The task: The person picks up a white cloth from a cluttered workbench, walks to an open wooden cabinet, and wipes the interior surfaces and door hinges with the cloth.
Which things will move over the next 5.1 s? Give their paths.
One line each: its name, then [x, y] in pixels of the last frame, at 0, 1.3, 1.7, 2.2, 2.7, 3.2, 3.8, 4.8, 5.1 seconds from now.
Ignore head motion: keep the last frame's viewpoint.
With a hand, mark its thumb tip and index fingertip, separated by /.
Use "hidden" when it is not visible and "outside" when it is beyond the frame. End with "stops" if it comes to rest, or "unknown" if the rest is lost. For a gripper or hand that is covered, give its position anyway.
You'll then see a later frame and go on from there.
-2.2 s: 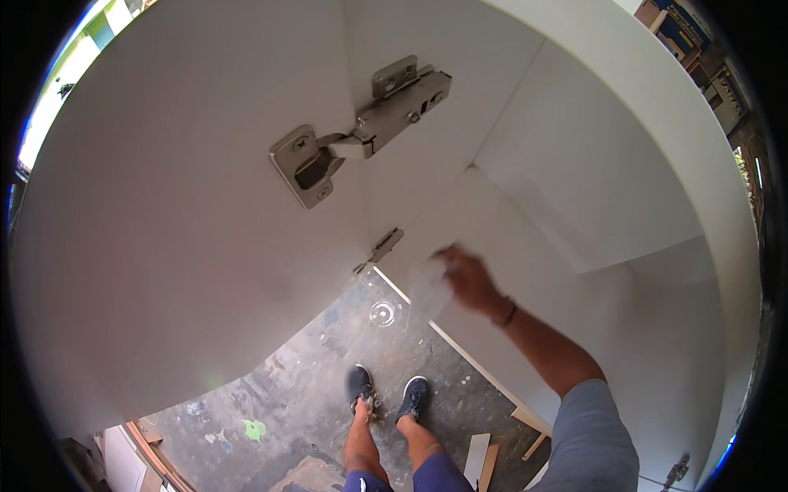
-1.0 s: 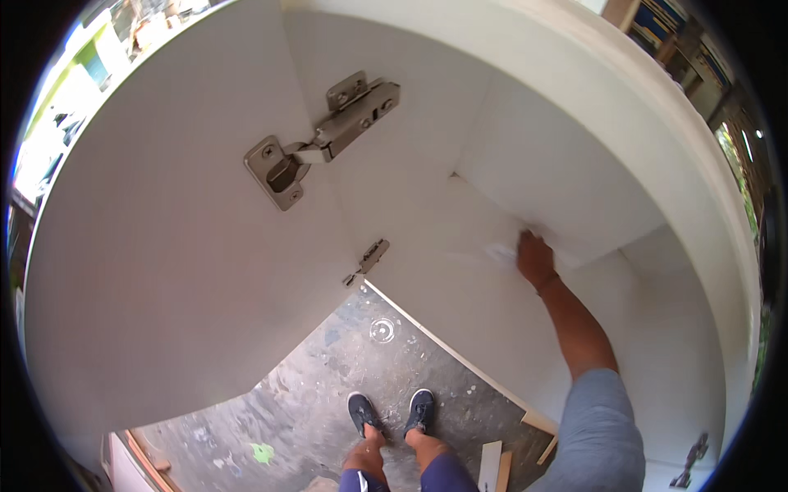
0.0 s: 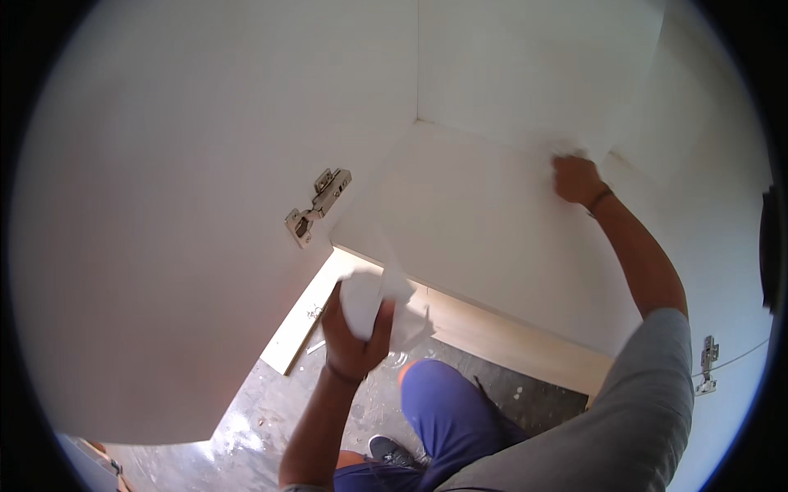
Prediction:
white cloth: [557, 150] [468, 126] [422, 144] outside outside outside hidden outside hidden
white cloth: [376, 305] [409, 236] [410, 232] [407, 237] [408, 240] [404, 238] [405, 236] [401, 242] [400, 240]
left hand: [396, 297]/[381, 280] [413, 213]/[392, 216] [413, 212]/[391, 213] [410, 214]/[389, 215] [411, 216]/[389, 217] [412, 215]/[389, 216] [412, 214]/[389, 215] [409, 215]/[384, 212] [400, 214]/[377, 215]
right hand: [561, 171]/[561, 165] [442, 94]/[439, 90] [424, 129]/[422, 126] outside outside outside unknown

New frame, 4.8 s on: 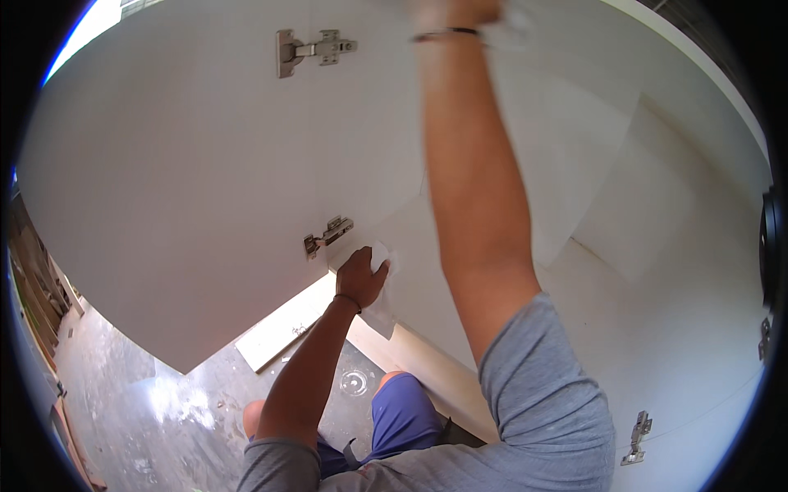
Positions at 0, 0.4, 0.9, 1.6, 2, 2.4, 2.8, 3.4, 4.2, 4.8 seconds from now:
white cloth: [512, 25] [474, 9] [564, 48] [303, 8] outside [689, 84] [467, 48] [478, 29] [673, 151] [620, 163]
right hand: [553, 7]/outside [607, 13]/outside [546, 24]/[539, 10] [324, 5]/outside outside [723, 131]/[711, 85] [490, 38]/[486, 34] [456, 47]/[454, 34] [669, 146]/[673, 138] [644, 155]/[627, 146]

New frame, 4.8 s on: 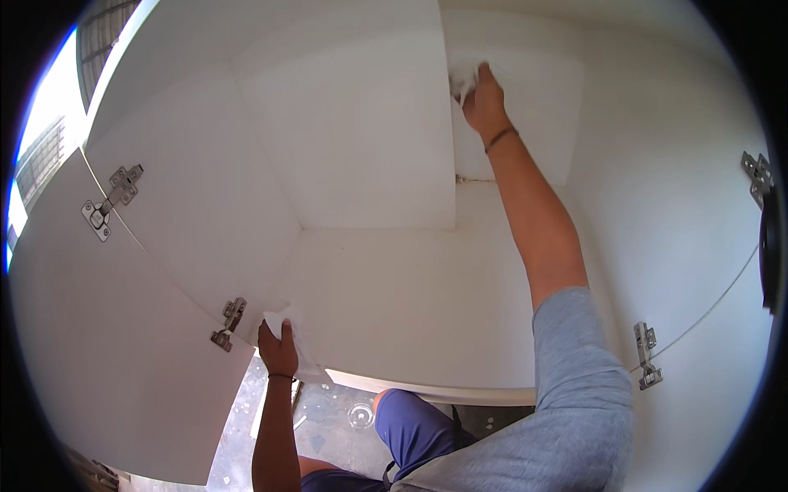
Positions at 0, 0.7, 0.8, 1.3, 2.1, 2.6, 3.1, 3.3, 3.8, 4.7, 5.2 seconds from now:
white cloth: [463, 84] [704, 84] hidden hidden [579, 5] hidden [485, 125] [507, 95] [457, 134] [459, 24] [494, 2]
white cloth: [291, 337] [294, 339] [296, 336] [296, 341] [297, 342] [299, 344] [296, 341] [299, 339] [312, 335] stops
left hand: [286, 321]/[277, 317] [286, 319]/[275, 313] [287, 319]/[276, 314] [284, 322]/[274, 318] [287, 321]/[278, 320] [286, 325]/[275, 322] [284, 322]/[272, 321] [293, 319]/[281, 319] [310, 321]/[297, 318] stops

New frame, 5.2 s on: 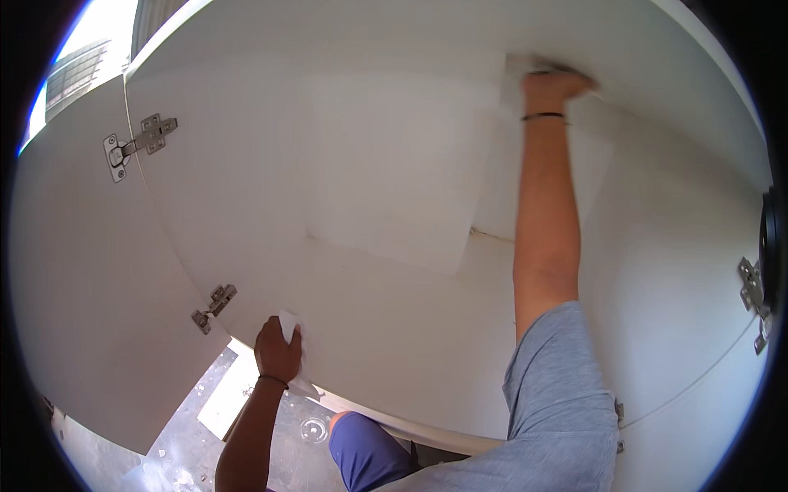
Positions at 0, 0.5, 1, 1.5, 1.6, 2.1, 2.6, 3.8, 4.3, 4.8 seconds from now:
white cloth: [549, 65] [527, 66] [450, 97] [295, 295] [286, 309] [305, 298] [397, 182] [604, 206] [685, 153] [623, 110]
white cloth: [294, 338] [297, 339] [293, 335] [298, 357] [288, 364] [262, 362] [322, 308] [321, 320] stops
left hand: [295, 327]/[281, 325] [299, 326]/[285, 325] [296, 323]/[284, 323] [292, 328]/[278, 310] [287, 341]/[274, 324] [235, 337]/[232, 322] [324, 312]/[299, 289] [328, 325]/[312, 301] [321, 321]/[300, 299] [317, 320]/[296, 303]
right hand: [588, 77]/[564, 59] [559, 65]/[540, 54] [444, 128]/[435, 121] [298, 296]/[287, 290] [288, 298]/[278, 295] [303, 247]/[292, 256] [422, 159]/[400, 152] [617, 204]/[620, 193] [695, 142]/[691, 135] [615, 104]/[612, 99]

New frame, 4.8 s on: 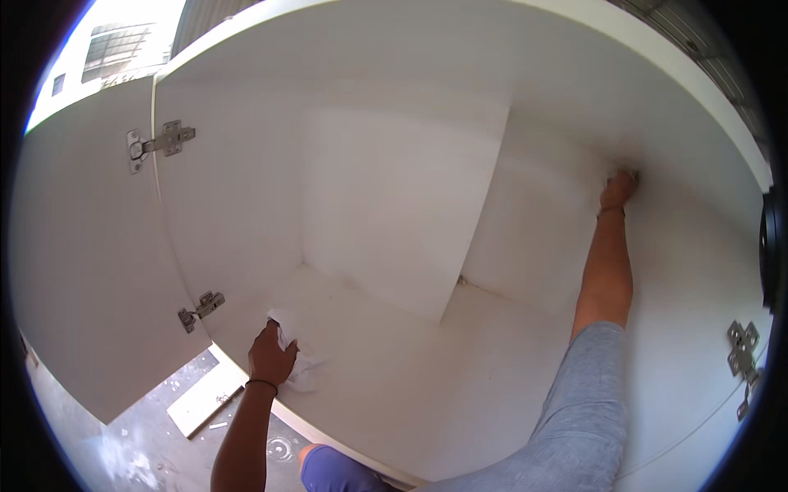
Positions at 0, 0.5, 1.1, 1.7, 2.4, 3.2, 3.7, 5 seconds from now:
white cloth: [625, 173] [502, 120] [567, 152] [504, 133] [520, 217] [558, 316] [489, 279] [471, 283]
right hand: [618, 167]/[616, 162] [505, 124]/[507, 125] [528, 137]/[533, 137] [505, 125]/[503, 116] [524, 238]/[523, 214] [531, 312]/[538, 315] [464, 264]/[465, 260] [477, 270]/[479, 267]

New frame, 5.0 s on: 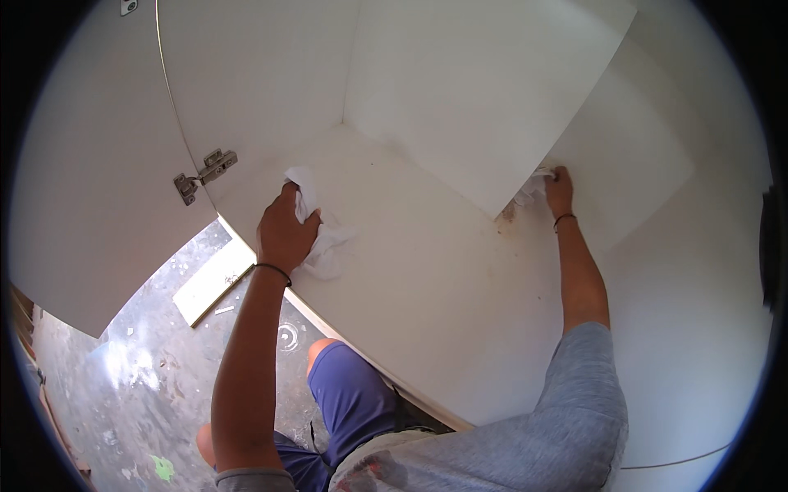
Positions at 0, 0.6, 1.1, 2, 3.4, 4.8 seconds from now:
white cloth: [533, 188] [533, 191] [573, 239] [601, 245] [598, 339] [579, 372]
left hand: [314, 211]/[293, 184] [322, 210]/[303, 182] [315, 210]/[298, 184] [318, 210]/[301, 183] [322, 204]/[314, 175] [327, 210]/[323, 177]
right hand: [543, 175]/[545, 173] [548, 176]/[553, 166] [582, 237]/[582, 231] [597, 248]/[600, 241] [585, 361]/[585, 362] [543, 358]/[562, 348]

